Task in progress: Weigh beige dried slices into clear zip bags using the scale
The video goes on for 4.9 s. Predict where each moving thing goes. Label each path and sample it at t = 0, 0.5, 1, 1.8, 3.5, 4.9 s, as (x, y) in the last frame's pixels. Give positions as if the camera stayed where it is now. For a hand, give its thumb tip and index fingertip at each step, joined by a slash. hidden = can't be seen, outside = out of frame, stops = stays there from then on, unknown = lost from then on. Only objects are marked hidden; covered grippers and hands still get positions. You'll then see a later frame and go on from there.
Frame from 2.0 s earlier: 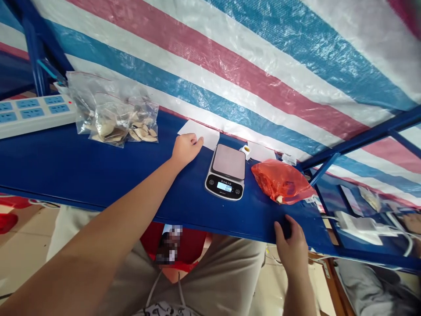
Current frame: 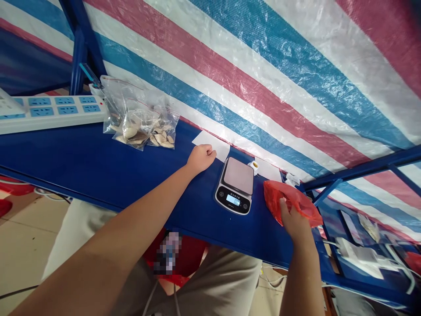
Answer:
red plastic bag: (292, 202) (292, 215) (296, 216) (313, 238) (294, 229) (294, 229)
clear zip bag: (133, 126) (133, 126) (133, 126) (133, 126) (342, 249) (336, 254)
clear zip bag: hidden hidden hidden hidden (322, 239) (318, 248)
right hand: (278, 201)/(282, 199) (280, 212)/(278, 203) (280, 203)/(272, 201) (290, 217)/(291, 198) (349, 246)/(324, 209) (331, 255)/(327, 234)

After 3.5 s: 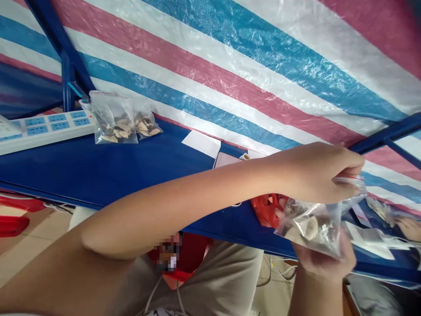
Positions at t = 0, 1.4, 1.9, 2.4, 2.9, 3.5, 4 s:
red plastic bag: (270, 211) (270, 211) (292, 218) (284, 207) (278, 203) (280, 204) (280, 207)
clear zip bag: (314, 224) (317, 232) (331, 238) (307, 222) (288, 206) (290, 206) (285, 204)
clear zip bag: (304, 219) (304, 229) (320, 223) (315, 223) (296, 207) (296, 206) (291, 206)
left hand: (350, 187)/(334, 182) (330, 207)/(318, 191) (271, 218)/(278, 225) (265, 215)/(266, 220) (261, 215)/(264, 222) (257, 209)/(262, 217) (257, 204)/(262, 212)
right hand: (334, 224)/(312, 191) (319, 235)/(316, 216) (333, 243)/(331, 229) (309, 232)/(324, 221) (292, 214)/(293, 198) (288, 206)/(303, 187) (306, 198)/(308, 196)

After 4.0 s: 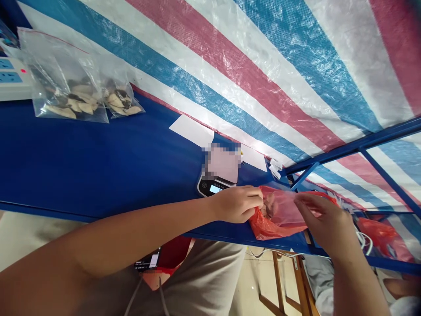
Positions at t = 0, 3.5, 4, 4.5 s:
red plastic bag: (286, 215) (285, 214) (288, 215) (294, 206)
left hand: (254, 206)/(258, 214) (249, 223)/(259, 218) (253, 227)/(259, 220) (259, 211)/(265, 211)

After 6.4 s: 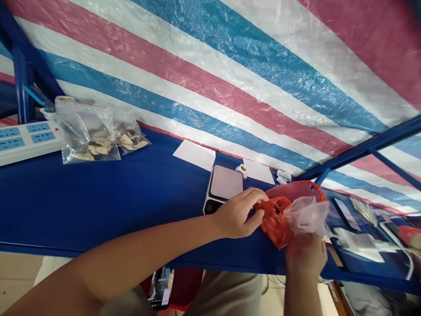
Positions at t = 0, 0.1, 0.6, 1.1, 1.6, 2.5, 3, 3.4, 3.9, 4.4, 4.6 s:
red plastic bag: (288, 212) (284, 220) (308, 227) stops
clear zip bag: (307, 217) (306, 216) (210, 200) (148, 197) (161, 197) (188, 202) (195, 208) stops
clear zip bag: (307, 215) (306, 214) (211, 201) (148, 208) (131, 208) stops
left hand: (264, 217)/(270, 203) (268, 219)/(266, 195) (197, 203)/(175, 179) (127, 193)/(113, 179) (138, 194)/(130, 185) (162, 190)/(163, 202) (170, 196)/(173, 205) (166, 199)/(171, 205) (169, 201)/(174, 207) (169, 200)/(174, 206) (172, 199)/(177, 208)
right hand: (310, 221)/(308, 215) (316, 229)/(317, 227) (225, 191)/(223, 187) (208, 193)/(205, 183) (193, 201)/(198, 183) (217, 184)/(208, 197) (223, 180)/(217, 193) (225, 179)/(218, 192) (224, 181)/(218, 187) (225, 179)/(217, 185) (225, 179)/(219, 189)

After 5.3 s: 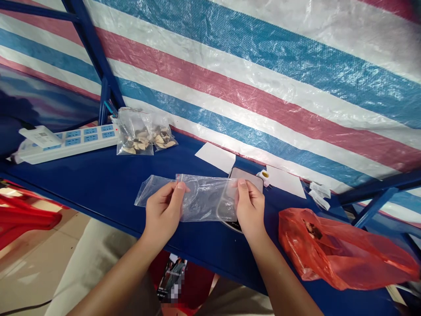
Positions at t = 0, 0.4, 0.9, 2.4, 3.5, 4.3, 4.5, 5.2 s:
clear zip bag: (207, 198) (188, 148) (190, 152) stops
clear zip bag: (153, 190) (153, 190) (153, 190) (216, 193) (219, 190) (219, 192) (220, 191) (193, 159)
left hand: (183, 182)/(186, 194) (179, 140)/(176, 149) (173, 161)/(157, 154) (203, 185)/(198, 188) (201, 176)/(197, 188) (198, 178)/(198, 186) (202, 179)/(197, 191) (178, 152)/(174, 146)
right hand: (242, 177)/(231, 190) (254, 174)/(242, 183) (252, 176)/(240, 184) (244, 179)/(238, 195) (250, 176)/(246, 193) (250, 176)/(245, 190) (252, 177)/(245, 190) (257, 176)/(246, 182)

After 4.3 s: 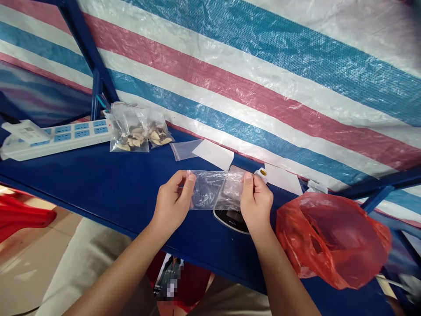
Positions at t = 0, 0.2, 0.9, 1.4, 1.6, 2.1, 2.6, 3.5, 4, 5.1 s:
clear zip bag: (216, 190) (217, 190) (190, 156) (188, 149) stops
clear zip bags of beige slices: (130, 130) (130, 130) (130, 130) (130, 130) (130, 130) (130, 130) (130, 130) (126, 141) (169, 159) (306, 279)
left hand: (194, 177)/(195, 185) (199, 177)/(193, 189) (175, 150)/(170, 142) (174, 138)/(166, 134) (176, 149)/(173, 149) (142, 159)/(114, 173) (99, 128)/(77, 142) (144, 115)/(137, 116) (210, 132)/(192, 127) outside/(314, 223)
right hand: (248, 174)/(242, 188) (250, 175)/(243, 188) (255, 174)/(244, 180) (253, 175)/(243, 182) (252, 175)/(241, 182) (235, 180)/(259, 197) (249, 177)/(260, 194) (244, 178)/(254, 193) (244, 190)/(245, 172) (296, 291)/(308, 272)

